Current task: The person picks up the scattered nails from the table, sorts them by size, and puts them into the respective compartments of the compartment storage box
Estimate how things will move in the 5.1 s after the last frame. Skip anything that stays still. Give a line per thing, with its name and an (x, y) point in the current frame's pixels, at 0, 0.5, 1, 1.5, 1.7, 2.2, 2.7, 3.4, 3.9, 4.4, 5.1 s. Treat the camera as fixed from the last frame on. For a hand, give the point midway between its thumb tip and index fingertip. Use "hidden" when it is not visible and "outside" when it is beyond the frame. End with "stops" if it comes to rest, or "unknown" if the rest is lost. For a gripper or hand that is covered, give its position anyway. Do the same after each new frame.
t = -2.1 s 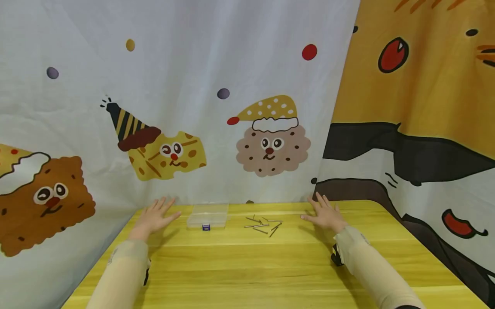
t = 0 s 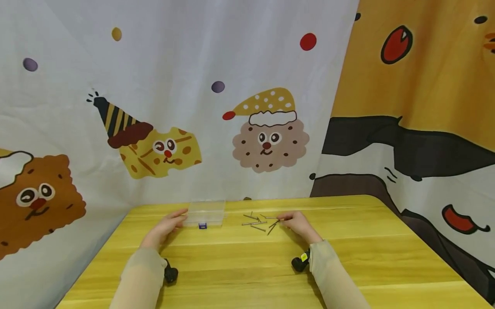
thin metal nail: (273, 224) (272, 225) (272, 226) (273, 224) (273, 223) (275, 218) (274, 211) (265, 209) (256, 202) (244, 197) (234, 193)
right hand: (281, 220) (280, 223) (281, 225) (282, 226) (282, 226) (284, 221) (282, 214) (275, 209) (263, 203) (253, 197) (242, 192)

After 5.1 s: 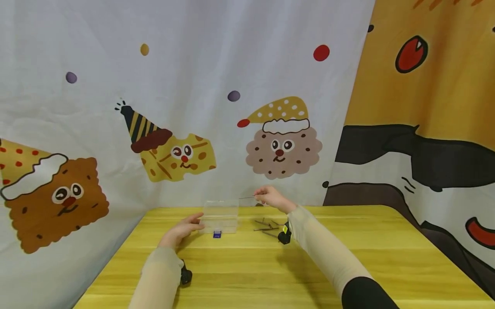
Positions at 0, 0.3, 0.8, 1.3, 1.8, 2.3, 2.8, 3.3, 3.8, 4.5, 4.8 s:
thin metal nail: (247, 197) (243, 199) (238, 205) (234, 212) (229, 218) (227, 221) stops
right hand: (255, 197) (251, 198) (245, 205) (242, 210) (237, 216) (235, 220) (247, 212) (273, 213) (288, 225) (291, 232) (291, 233)

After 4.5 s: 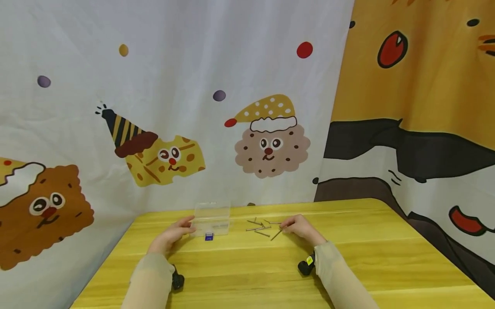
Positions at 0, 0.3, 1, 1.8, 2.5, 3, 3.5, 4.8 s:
thin metal nail: (276, 235) (276, 235) (275, 236) (278, 239) (275, 236) (273, 222) (266, 211) (240, 207)
right hand: (283, 230) (282, 231) (282, 234) (284, 235) (283, 233) (283, 223) (274, 210) (248, 210)

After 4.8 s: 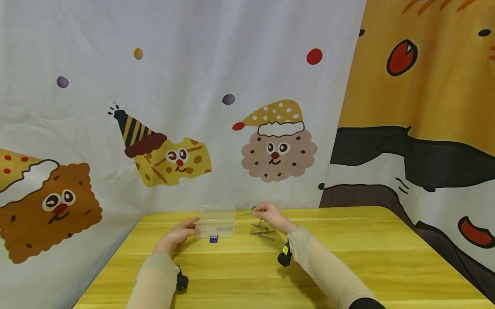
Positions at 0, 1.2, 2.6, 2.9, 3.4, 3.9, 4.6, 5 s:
thin metal nail: (246, 210) (230, 212) (226, 226) stops
right hand: (253, 213) (236, 211) (246, 214) (260, 214) (276, 222) (276, 229) stops

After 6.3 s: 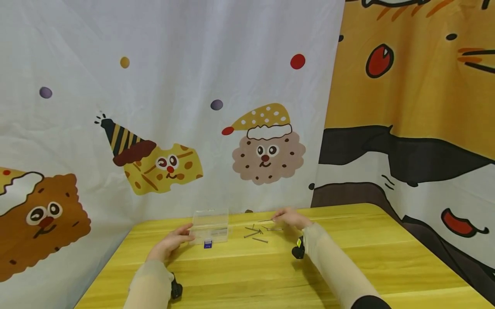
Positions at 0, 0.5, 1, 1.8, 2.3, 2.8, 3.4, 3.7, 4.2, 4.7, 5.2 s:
thin metal nail: (265, 221) (261, 212) (249, 212) (233, 217) (224, 224) (219, 228) stops
right hand: (273, 221) (268, 212) (256, 211) (240, 217) (231, 222) (226, 225) (223, 226) (228, 222) (251, 216) (272, 222) (282, 227)

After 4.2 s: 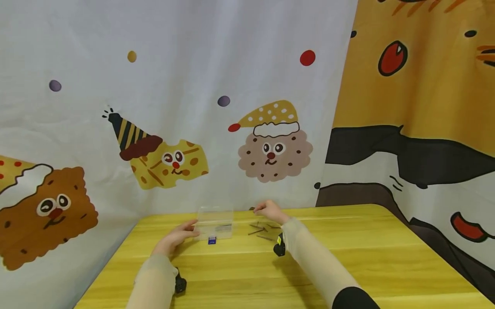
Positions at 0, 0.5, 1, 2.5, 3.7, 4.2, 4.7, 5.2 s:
thin metal nail: (279, 228) (279, 228) (278, 228) (277, 222) (266, 210) (245, 211) (233, 217) (226, 222)
right hand: (256, 214) (276, 220) (287, 226) (287, 226) (272, 210) (253, 212) (240, 217) (234, 222)

